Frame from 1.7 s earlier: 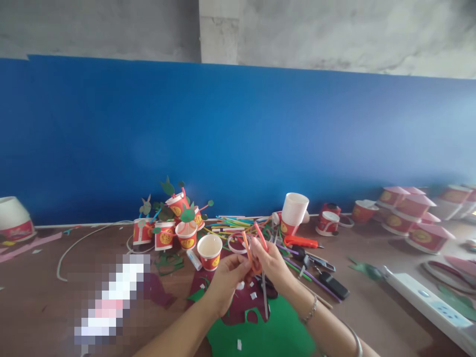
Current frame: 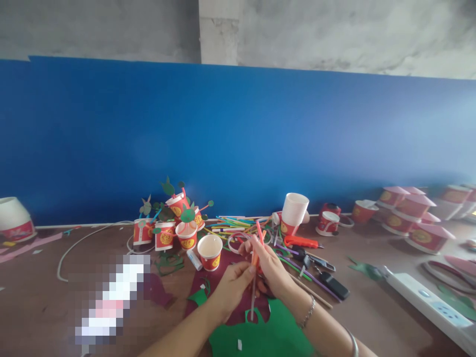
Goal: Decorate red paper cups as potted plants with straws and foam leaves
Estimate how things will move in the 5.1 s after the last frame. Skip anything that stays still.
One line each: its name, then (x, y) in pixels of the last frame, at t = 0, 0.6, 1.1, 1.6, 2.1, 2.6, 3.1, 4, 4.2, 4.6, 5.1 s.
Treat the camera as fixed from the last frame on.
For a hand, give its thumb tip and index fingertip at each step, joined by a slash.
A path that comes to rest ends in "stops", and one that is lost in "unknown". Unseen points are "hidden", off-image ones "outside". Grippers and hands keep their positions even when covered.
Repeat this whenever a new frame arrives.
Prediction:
red paper cup: (210, 252) (210, 252) (210, 252) (210, 252) (210, 252) (210, 252) (210, 252) (211, 253) (210, 250) (221, 260) (221, 260)
joined orange and pink straws: (257, 249) (244, 242) (245, 239) (239, 242) (239, 242) (239, 243) (251, 249) (260, 241) (257, 239) (241, 240) (222, 252)
white tape roll: (235, 279) (235, 279) (235, 279) (235, 279) (235, 279) (235, 279) (235, 279) (235, 279) (235, 279) (235, 279) (246, 290)
left hand: (258, 264)/(261, 280) (239, 249)/(240, 262) (245, 253)/(243, 266) (242, 252)/(242, 266) (241, 253)/(245, 262) (243, 254)/(247, 265) (245, 256)/(248, 270) (219, 254)/(196, 232) (220, 256)/(195, 234) (226, 267)/(215, 242) (228, 272)/(219, 242)
right hand: (253, 236)/(246, 251) (248, 243)/(252, 261) (248, 259)/(249, 260) (248, 256)/(248, 266) (247, 256)/(240, 264) (249, 255)/(241, 258) (244, 247)/(240, 244) (261, 229)/(260, 236) (260, 231)/(259, 237) (249, 235)/(248, 235) (231, 245)/(225, 245)

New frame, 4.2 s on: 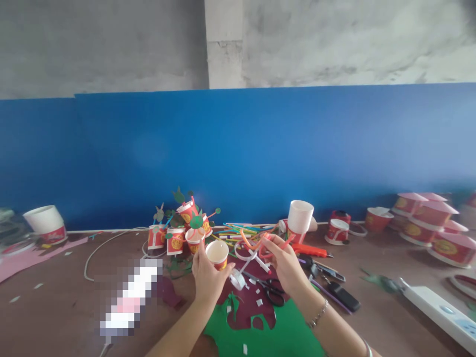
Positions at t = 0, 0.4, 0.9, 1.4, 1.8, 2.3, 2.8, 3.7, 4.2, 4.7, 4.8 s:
red paper cup: (217, 255) (228, 264) (228, 265) (228, 266) (228, 268) (226, 261) (227, 265) (231, 274) stops
joined orange and pink straws: (260, 245) (244, 245) (227, 256) (227, 261) (232, 262) (224, 254) (230, 266) hidden hidden hidden hidden
white tape roll: (237, 280) (237, 280) (250, 292) (249, 292) (254, 300) stops
left hand: (227, 262)/(203, 240) (232, 272)/(222, 247) (235, 277)/(225, 248) (236, 278)/(226, 248) (237, 282)/(228, 250) (237, 274)/(225, 245) (238, 277)/(227, 246) (243, 294)/(238, 254) (247, 296)/(243, 254) stops
right hand: (263, 237)/(263, 243) (252, 240)/(252, 240) (236, 250)/(230, 250) (237, 254)/(232, 255) (238, 260)/(231, 261) (232, 250)/(224, 238) (231, 253)/(227, 262) (237, 280)/(242, 289) (238, 275)/(240, 288) stops

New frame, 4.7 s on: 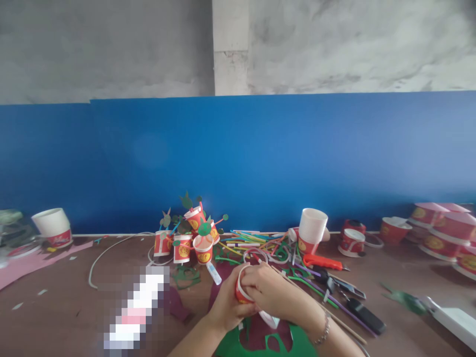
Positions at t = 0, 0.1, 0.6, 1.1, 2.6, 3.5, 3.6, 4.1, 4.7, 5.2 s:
red paper cup: (242, 287) (242, 288) (242, 292) (242, 291) (243, 287) (239, 277) stops
left hand: (261, 314)/(251, 266) (262, 315)/(252, 267) (264, 322)/(253, 270) (264, 319)/(253, 276) (256, 307)/(250, 269) (250, 289)/(247, 264) (250, 290)/(246, 264) (247, 292)/(246, 266) (250, 292)/(245, 266) (251, 295)/(234, 259)
right hand: (251, 289)/(252, 304) (253, 290)/(255, 306) (251, 294)/(251, 305) (247, 291)/(240, 297) (245, 292)/(242, 297) (239, 285)/(241, 292) (239, 285)/(240, 292) (240, 288)/(242, 295) (244, 280)/(248, 292) (247, 288)/(248, 296)

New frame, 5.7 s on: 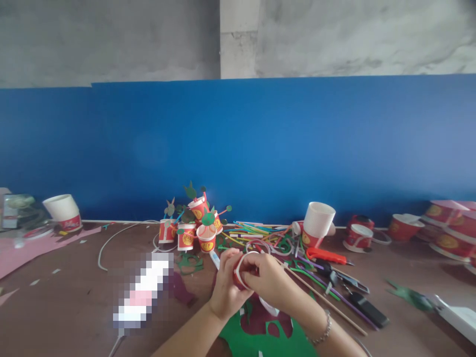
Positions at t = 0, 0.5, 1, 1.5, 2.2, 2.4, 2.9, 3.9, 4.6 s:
red paper cup: (242, 272) (242, 273) (240, 272) (238, 266) (245, 275) (242, 266) (241, 264) (245, 279) (247, 282)
joined orange and pink straws: hidden hidden (241, 273) (240, 270) (249, 276) (245, 256) (241, 261) (258, 270) (251, 278)
left hand: (251, 280)/(242, 256) (262, 291)/(250, 257) (259, 291)/(249, 259) (252, 279)/(241, 253) (258, 287)/(245, 257) (253, 278)/(243, 252) (254, 280)/(245, 254) (262, 290)/(256, 264) (262, 303)/(255, 268)
right hand: (248, 278)/(245, 284) (246, 272)/(241, 280) (247, 268)/(234, 268) (252, 265)/(251, 275) (255, 278)/(252, 275) (254, 265)/(250, 265) (254, 261)/(254, 271) (240, 267)/(236, 276) (254, 273)/(251, 284)

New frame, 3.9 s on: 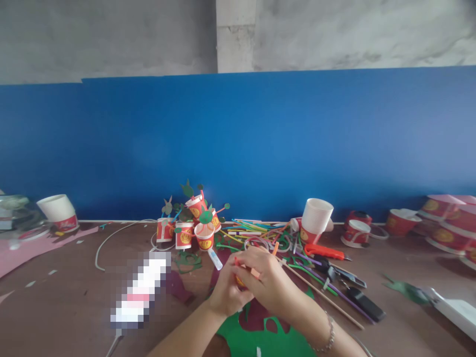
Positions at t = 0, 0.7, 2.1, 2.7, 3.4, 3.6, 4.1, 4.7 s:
red paper cup: (242, 277) (244, 280) (240, 276) (243, 278) (246, 288) (250, 283) (249, 270) (242, 268)
joined orange and pink straws: (256, 268) (249, 276) hidden hidden hidden hidden (252, 269) (233, 267)
left hand: (260, 287)/(254, 262) (260, 300)/(252, 266) (265, 299)/(254, 264) (258, 299)/(253, 262) (261, 304)/(263, 279) (260, 298)/(263, 273) (255, 286)/(248, 255) (253, 281)/(243, 251)
right hand: (238, 265)/(233, 274) (252, 270)/(249, 281) (244, 267)/(241, 277) (247, 268)/(246, 278) (243, 264)/(238, 272) (241, 255)/(238, 262) (244, 251)/(237, 238) (247, 261)/(243, 260)

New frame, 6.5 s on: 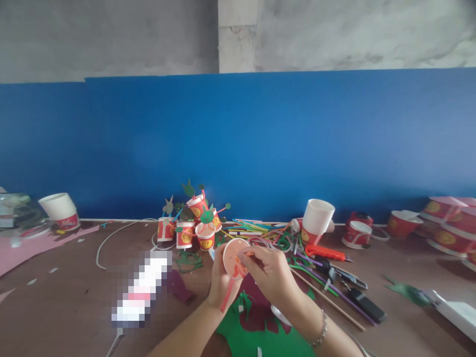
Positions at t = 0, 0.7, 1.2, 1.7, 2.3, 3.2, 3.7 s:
joined orange and pink straws: (237, 269) (245, 284) (252, 294) (253, 291) (258, 290) (245, 273) (236, 267)
left hand: (242, 260)/(235, 247) (239, 265)/(234, 248) (240, 265)/(239, 252) (240, 268)/(240, 251) (241, 267)/(241, 252) (249, 271)/(241, 251) (250, 267)/(241, 250)
right hand: (242, 254)/(238, 263) (251, 254)/(247, 253) (255, 255)/(255, 266) (255, 250)/(254, 262) (256, 251)/(255, 261) (261, 232)/(259, 246) (248, 242)/(248, 248)

